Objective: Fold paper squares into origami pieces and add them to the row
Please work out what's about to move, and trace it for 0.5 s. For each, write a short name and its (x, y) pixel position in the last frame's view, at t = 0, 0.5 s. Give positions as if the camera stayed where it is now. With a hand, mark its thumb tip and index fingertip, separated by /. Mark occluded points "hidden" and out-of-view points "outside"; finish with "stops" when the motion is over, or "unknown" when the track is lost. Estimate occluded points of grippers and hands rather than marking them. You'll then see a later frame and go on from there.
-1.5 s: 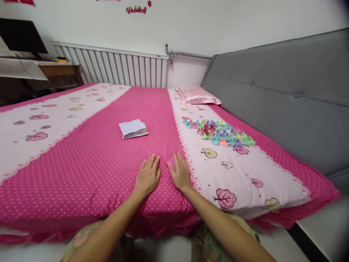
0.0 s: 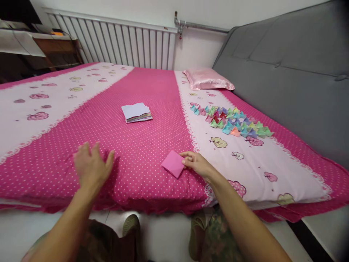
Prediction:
left hand: (116, 152)/(102, 143) (176, 177)/(175, 159)

